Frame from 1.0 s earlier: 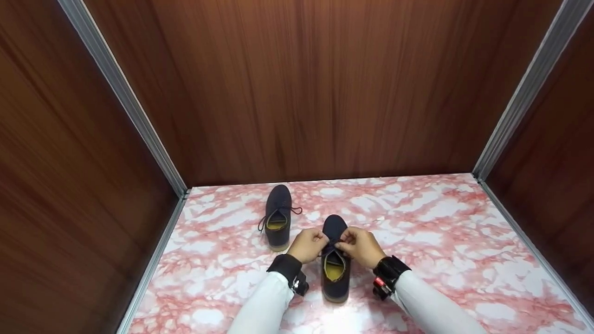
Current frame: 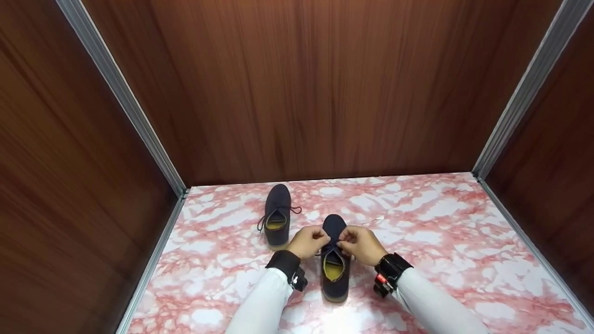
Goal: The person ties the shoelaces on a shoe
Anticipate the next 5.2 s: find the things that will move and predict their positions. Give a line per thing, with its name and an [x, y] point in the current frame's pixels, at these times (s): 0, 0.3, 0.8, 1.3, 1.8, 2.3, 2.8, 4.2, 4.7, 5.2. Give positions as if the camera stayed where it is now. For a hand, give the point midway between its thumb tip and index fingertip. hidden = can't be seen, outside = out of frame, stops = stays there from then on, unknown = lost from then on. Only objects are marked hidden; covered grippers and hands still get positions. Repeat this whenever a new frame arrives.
left hand: [333, 237] [332, 238] [334, 239] [333, 238] [322, 233] [307, 234] [311, 237] [313, 239] [312, 243] [315, 247]
right hand: [344, 241] [343, 241] [348, 240] [351, 258] [360, 244] [371, 245] [363, 235] [387, 236] [389, 241] [377, 240]

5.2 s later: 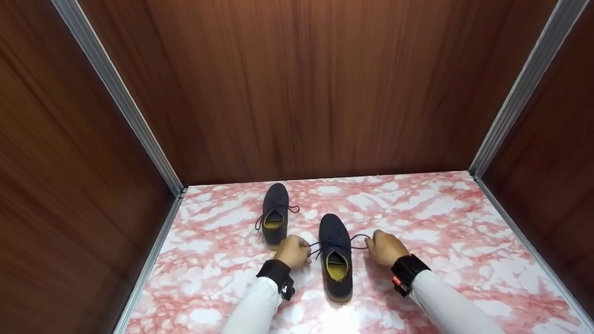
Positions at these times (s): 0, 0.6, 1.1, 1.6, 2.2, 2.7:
navy lace-up shoe with yellow insole: [336, 256] [335, 256] [336, 256] [332, 252] [326, 211] hidden
left hand: [313, 246] [326, 259] [336, 270] [332, 270] [327, 224] unknown
right hand: [375, 239] [359, 259] [354, 272] [346, 265] [336, 225] unknown

